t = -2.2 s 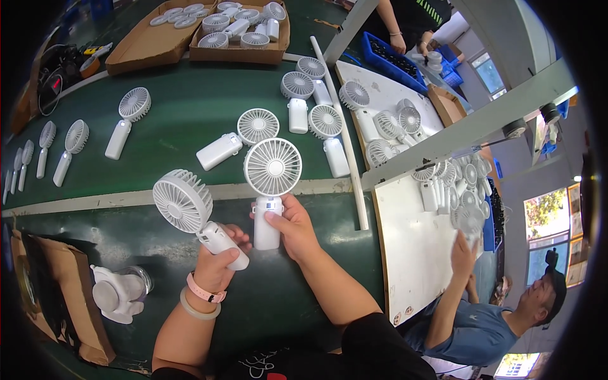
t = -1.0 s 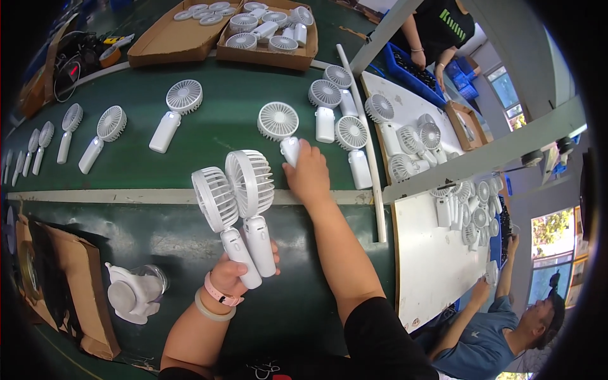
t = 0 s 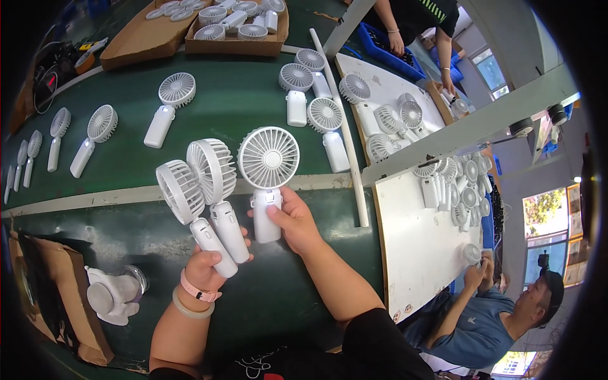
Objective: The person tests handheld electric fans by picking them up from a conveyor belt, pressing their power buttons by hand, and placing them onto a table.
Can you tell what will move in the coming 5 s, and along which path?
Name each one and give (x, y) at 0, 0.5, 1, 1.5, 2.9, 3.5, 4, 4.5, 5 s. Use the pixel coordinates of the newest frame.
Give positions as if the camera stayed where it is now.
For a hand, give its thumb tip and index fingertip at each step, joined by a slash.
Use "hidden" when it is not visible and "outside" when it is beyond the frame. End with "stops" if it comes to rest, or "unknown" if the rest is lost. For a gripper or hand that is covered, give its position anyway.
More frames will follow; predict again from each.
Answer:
white handheld fan: (194, 215) (192, 217) (211, 232) (231, 196) (451, 209) (448, 198) (448, 198) (448, 198) hidden
white handheld fan: (218, 196) (215, 197) (230, 198) (261, 194) (439, 210) (434, 213) (434, 213) (434, 213) hidden
white handheld fan: (268, 180) (268, 183) (230, 161) (293, 197) (425, 214) (365, 239) (266, 18) stops
white handheld fan: (170, 106) (170, 106) (170, 106) (170, 106) (170, 106) (170, 106) (170, 106) (249, 121) (256, 141)
left hand: (217, 256)/(229, 219) (225, 257)/(224, 211) (259, 271)/(247, 220) (231, 245)/(230, 206) (235, 242)/(235, 219) (238, 241)/(238, 218) (234, 242)/(236, 222) (225, 241)/(226, 221) unknown
right hand: (268, 207)/(261, 188) (267, 206)/(263, 189) (241, 269)/(246, 204) (317, 206)/(249, 203) (419, 232)/(440, 223) (366, 276)/(355, 251) (274, 64)/(291, 53) (277, 148)/(250, 140) (288, 161)/(247, 161)

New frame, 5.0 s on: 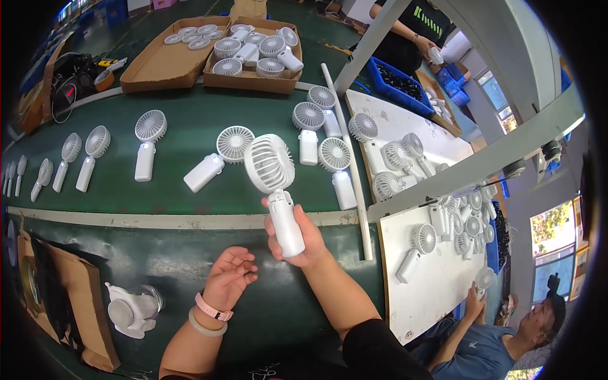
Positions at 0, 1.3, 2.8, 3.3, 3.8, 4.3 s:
white handheld fan: (276, 190) (221, 234) (216, 239) (227, 233) (219, 240) (222, 240)
right hand: (302, 202)/(265, 200) (276, 251)/(263, 242) (275, 257)/(261, 246) (281, 246)/(273, 235) (273, 256)/(268, 241) (279, 250)/(269, 243)

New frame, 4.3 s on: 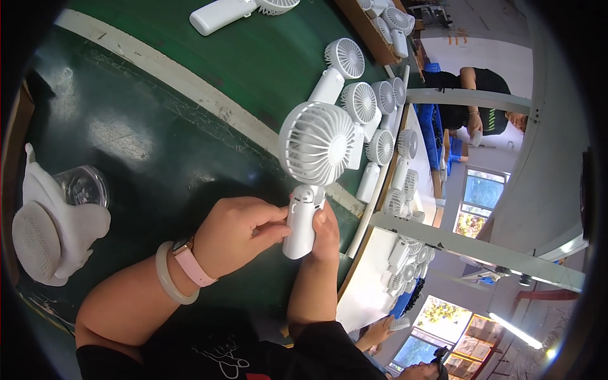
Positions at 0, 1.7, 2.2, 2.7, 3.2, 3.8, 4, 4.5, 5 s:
white handheld fan: (311, 177) (328, 186) (330, 188) (335, 193) (264, 176) (251, 150) (253, 153) (256, 160) (251, 167)
white handheld fan: (242, 9) (242, 9) (242, 9) (242, 9) (242, 9) (341, 49) (415, 85) (389, 197) (354, 187)
left hand: (282, 229)/(285, 217) (282, 249)/(290, 244) (284, 257)/(298, 241) (286, 256)/(298, 255) (280, 232)/(285, 198) (257, 192)/(258, 156) (259, 196)/(260, 158) (264, 210)/(266, 165) (256, 206)/(262, 166)
right hand: (319, 213)/(294, 192) (332, 224)/(296, 197) (334, 224)/(296, 201) (340, 229)/(296, 205) (284, 205)/(254, 213) (298, 75)/(325, 72) (368, 124)/(350, 93) (328, 218)/(323, 182) (304, 202)/(312, 174)

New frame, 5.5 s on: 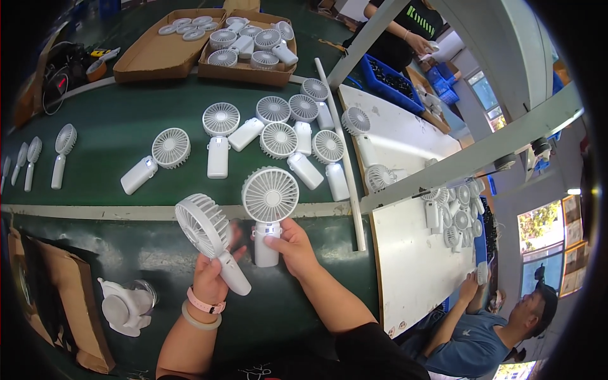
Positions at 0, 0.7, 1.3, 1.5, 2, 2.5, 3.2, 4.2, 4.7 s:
white handheld fan: (213, 242) (199, 238) (195, 243) (195, 245) (203, 253) (278, 247) hidden (439, 237) (439, 237)
white handheld fan: (269, 214) (220, 224) (218, 226) (217, 227) (222, 228) (302, 247) hidden (426, 233) (426, 233)
white handheld fan: (288, 152) (287, 167) (270, 210) (269, 211) (267, 210) (327, 261) (401, 268) (413, 243) (413, 243)
white handheld fan: (159, 159) (159, 159) (159, 159) (159, 159) (159, 159) (159, 159) (159, 159) (249, 220) (233, 221)
white handheld fan: (219, 135) (219, 135) (219, 135) (219, 135) (219, 135) (219, 135) (219, 135) (219, 135) (263, 147)
left hand: (215, 260)/(220, 225) (189, 248)/(217, 231) (187, 254)/(224, 230) (192, 257)/(226, 230) (211, 267)/(220, 221) (275, 309)/(271, 266) (264, 306)/(270, 287) (213, 235)/(245, 231) (231, 253)/(235, 227)
right hand: (266, 239)/(263, 216) (306, 175)/(281, 172) (267, 236)/(265, 211) (266, 238)/(264, 213) (262, 234)/(259, 212) (349, 283)/(284, 250) (396, 289)/(397, 260) (280, 319)/(268, 299) (268, 179)/(277, 159)

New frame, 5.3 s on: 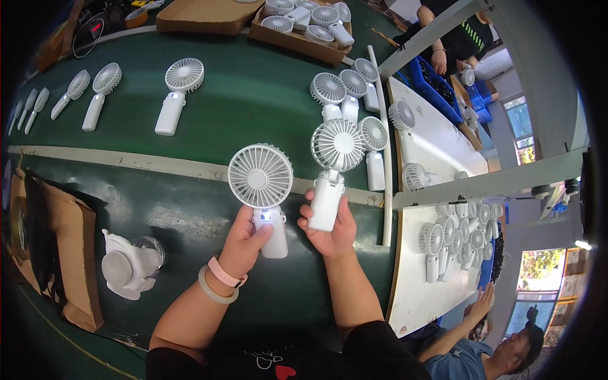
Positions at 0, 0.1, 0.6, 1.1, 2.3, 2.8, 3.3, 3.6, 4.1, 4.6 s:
white handheld fan: (265, 198) (259, 195) (263, 201) (260, 202) (211, 204) (243, 198) (247, 236) (236, 211) (214, 202) (219, 204)
white handheld fan: (333, 171) (329, 171) (331, 179) (324, 182) (300, 184) (270, 191) (287, 225) (272, 206) (244, 194) (248, 196)
white handheld fan: (179, 92) (179, 92) (179, 92) (179, 92) (179, 92) (179, 92) (268, 96) (311, 141) (368, 190) (355, 200)
left hand: (269, 224)/(268, 199) (270, 223)/(267, 198) (270, 232)/(268, 202) (271, 232)/(270, 205) (269, 244)/(258, 225) (259, 248)/(280, 212) (269, 293)/(295, 232) (260, 271)/(285, 220) (248, 255)/(271, 206) (260, 260)/(273, 208)
right hand: (349, 196)/(318, 184) (345, 196)/(315, 184) (350, 200)/(317, 184) (349, 200)/(309, 188) (302, 209)/(303, 189) (295, 215)/(287, 197) (246, 141)/(258, 129) (318, 170)/(296, 162) (343, 211)/(310, 201) (309, 223)/(309, 201)

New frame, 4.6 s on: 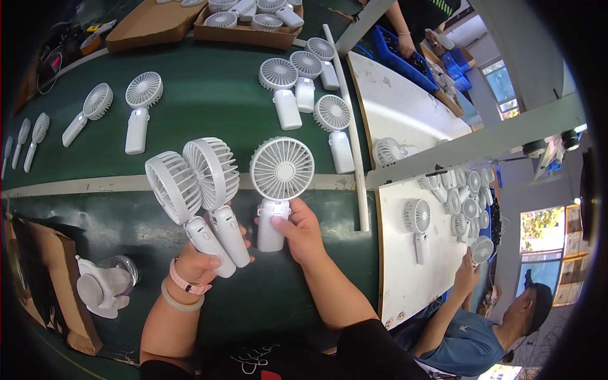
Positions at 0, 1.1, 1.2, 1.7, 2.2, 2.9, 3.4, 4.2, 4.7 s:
white handheld fan: (188, 212) (209, 218) (213, 234) (270, 183) (268, 186) (291, 225) (431, 219) (452, 223) (452, 223)
white handheld fan: (218, 199) (241, 204) (245, 204) (297, 190) (294, 192) (313, 234) (418, 224) (441, 216) (441, 216)
white handheld fan: (279, 192) (280, 187) (252, 168) (326, 205) (325, 205) (341, 257) (405, 237) (413, 217) (413, 217)
white handheld fan: (141, 107) (141, 107) (141, 107) (141, 107) (141, 107) (141, 107) (141, 107) (257, 106) (241, 141)
left hand: (219, 265)/(230, 209) (248, 275)/(246, 213) (256, 276)/(247, 221) (244, 261)/(233, 203) (249, 265)/(253, 228) (250, 260)/(258, 234) (242, 243)/(239, 201) (267, 147)/(263, 123) (211, 155)/(229, 155)
right hand: (273, 219)/(272, 195) (266, 221)/(266, 195) (253, 249)/(263, 198) (343, 218)/(285, 193) (342, 219)/(281, 196) (336, 289)/(309, 239) (401, 261)/(426, 243) (276, 180)/(276, 169) (277, 185)/(274, 173)

